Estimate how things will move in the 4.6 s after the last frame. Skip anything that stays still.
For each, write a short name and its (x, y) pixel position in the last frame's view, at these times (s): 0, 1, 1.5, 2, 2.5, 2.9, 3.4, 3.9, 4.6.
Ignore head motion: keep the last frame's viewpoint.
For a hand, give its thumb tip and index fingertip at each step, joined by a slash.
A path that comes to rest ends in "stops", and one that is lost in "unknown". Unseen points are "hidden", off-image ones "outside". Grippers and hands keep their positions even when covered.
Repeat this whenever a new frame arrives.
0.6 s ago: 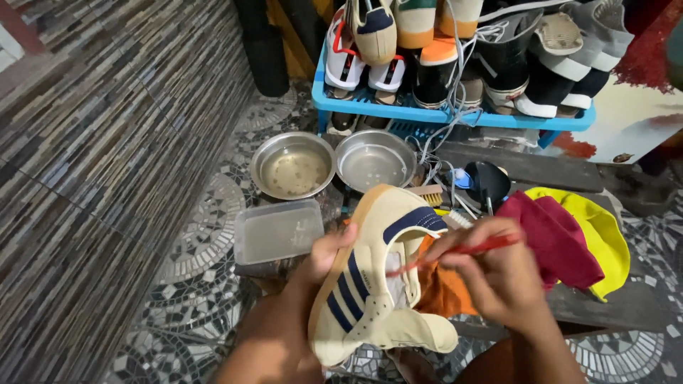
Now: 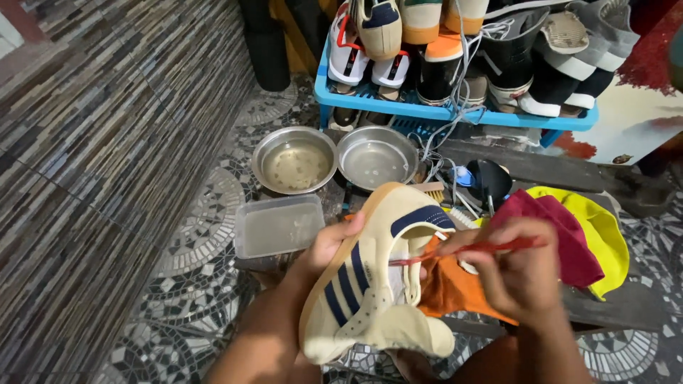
cream sneaker with navy stripes: (366, 272) (378, 261) (378, 254) (381, 260) (374, 253) (372, 252) (380, 260) (374, 260) (357, 240)
red toothbrush: (467, 251) (474, 248) (473, 251) (484, 242) (457, 259) (480, 252) (489, 241) (489, 247) (594, 260)
left hand: (363, 215)/(406, 232) (358, 221)/(395, 215) (342, 242)/(355, 214) (343, 255)/(365, 219) (337, 249)/(359, 206) (333, 242)/(346, 215) (346, 239)/(367, 221) (340, 224)/(375, 207) (320, 238)/(334, 201)
right hand: (467, 253)/(495, 236) (470, 252)/(501, 250) (474, 252)/(503, 251) (476, 242)/(518, 244) (456, 259)/(480, 261) (479, 252)/(516, 255) (493, 240)/(528, 243) (497, 247)/(530, 245) (636, 256)/(675, 235)

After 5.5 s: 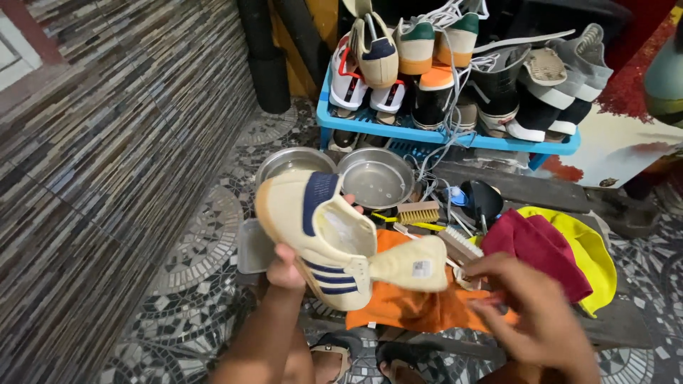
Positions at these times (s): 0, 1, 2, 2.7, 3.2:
cream sneaker with navy stripes: (326, 239) (370, 270) (373, 272) (324, 234) (335, 237)
red toothbrush: (489, 303) (473, 259) (483, 256) (422, 260) (402, 272)
left hand: (283, 252)/(335, 190) (343, 238)/(359, 218) (345, 238)/(367, 212) (294, 225)/(300, 191) (310, 241)/(306, 204)
right hand: (471, 303)/(463, 276) (476, 258)/(482, 259) (491, 253)/(498, 255) (403, 255)/(406, 248) (514, 273)/(513, 268)

